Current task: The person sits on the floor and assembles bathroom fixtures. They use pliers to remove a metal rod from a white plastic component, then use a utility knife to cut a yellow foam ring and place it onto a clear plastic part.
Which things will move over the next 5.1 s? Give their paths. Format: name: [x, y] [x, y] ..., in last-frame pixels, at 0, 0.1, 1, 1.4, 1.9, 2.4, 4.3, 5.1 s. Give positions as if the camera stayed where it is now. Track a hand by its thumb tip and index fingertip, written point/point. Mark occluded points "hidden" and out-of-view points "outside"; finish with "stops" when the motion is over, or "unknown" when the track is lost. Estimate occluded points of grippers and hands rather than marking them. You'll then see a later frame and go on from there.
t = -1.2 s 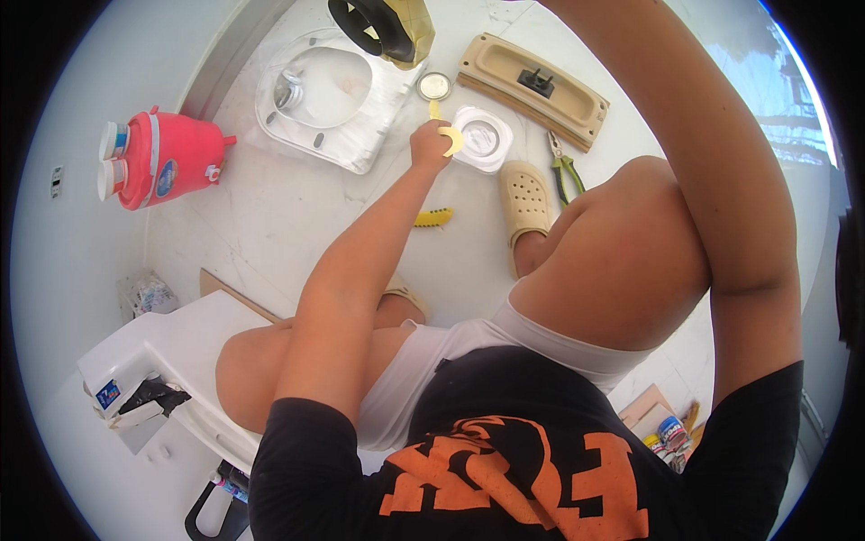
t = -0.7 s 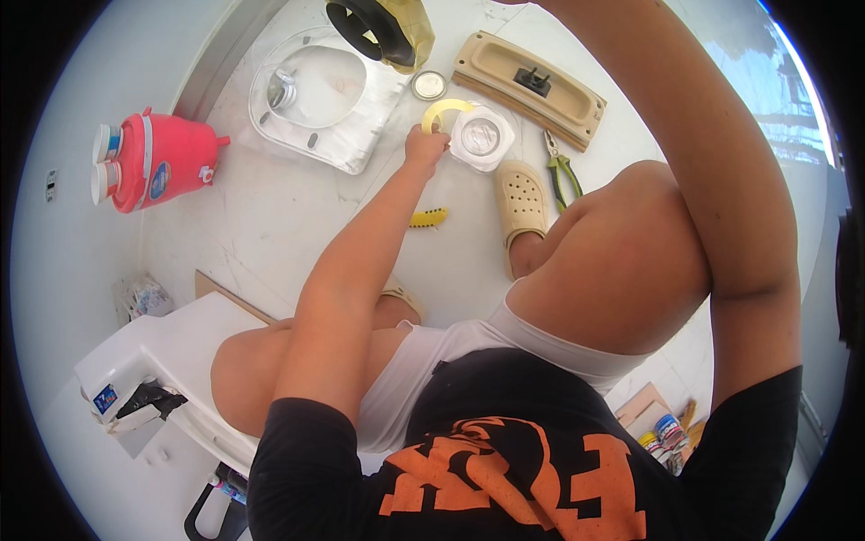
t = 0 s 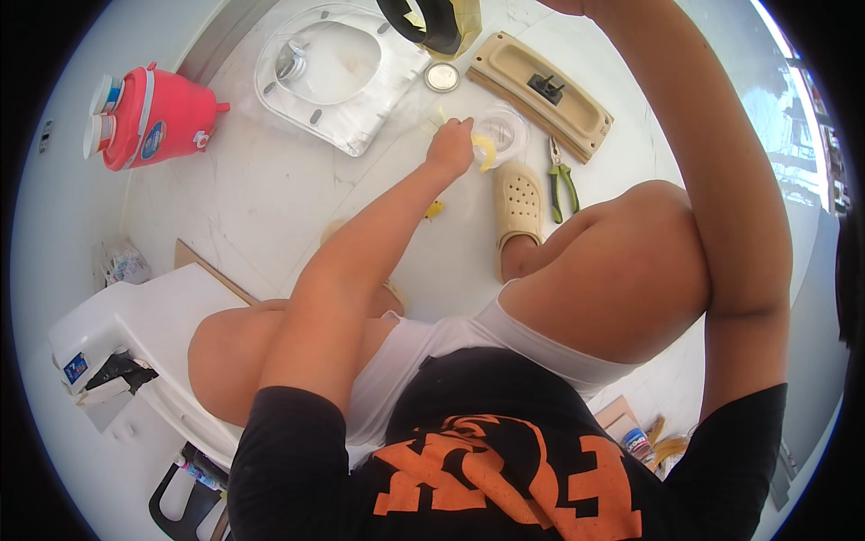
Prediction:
yellow foam strip: [484, 146] [485, 141] [489, 163] [482, 170] [514, 141] [494, 121] [459, 140] [426, 139]
black and yellow toilet gasket ring: [430, 19] [430, 19] [443, 28] [446, 33] [448, 35] [450, 38] [447, 35] outside
clear plastic packaging tray: [497, 134] [500, 132] [499, 131] [494, 132] [496, 130] [497, 127] [454, 141] [436, 145]
left hand: [463, 142]/[470, 123] [467, 139]/[473, 120] [471, 149]/[480, 144] [467, 156]/[473, 149] [498, 135]/[497, 123] [488, 135]/[482, 133] [454, 141]/[443, 139] [392, 118]/[382, 119]

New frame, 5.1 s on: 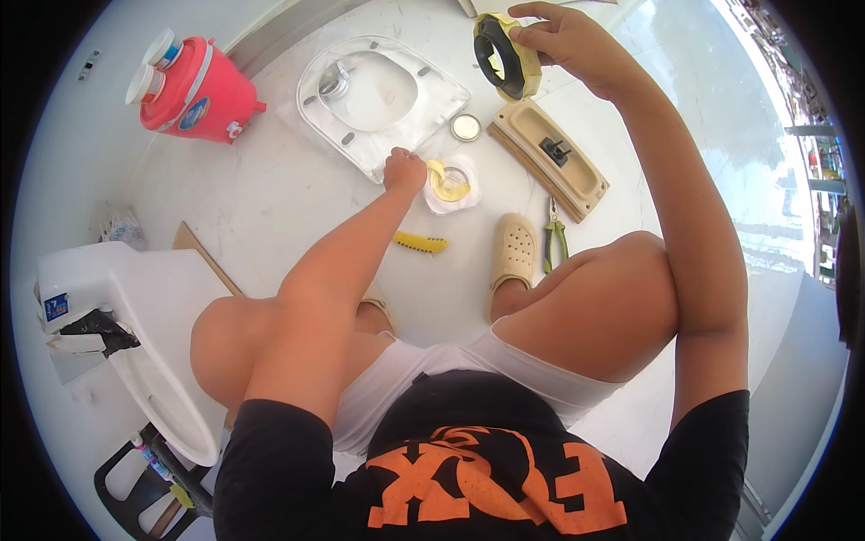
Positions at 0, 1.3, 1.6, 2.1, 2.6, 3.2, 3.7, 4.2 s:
black and yellow toilet gasket ring: [506, 57] [376, 95] stops
yellow utility knife: [419, 242] [419, 242] [419, 242] [419, 242] [419, 242] [419, 242] [435, 152] [459, 29]
left hand: [413, 156]/[404, 155] [422, 381]/[471, 334] [403, 376]/[433, 340] [387, 356]/[401, 335] [391, 355]/[406, 336] [382, 226]/[369, 174] [414, 233]/[385, 219] [479, 189]/[461, 164]
right hand: [512, 33]/[512, 18] [391, 119]/[379, 98] [448, 123]/[451, 123] [460, 170]/[485, 156] [454, 184]/[445, 180] [448, 149]/[448, 148] [417, 198]/[419, 190] [461, 18]/[455, 21]

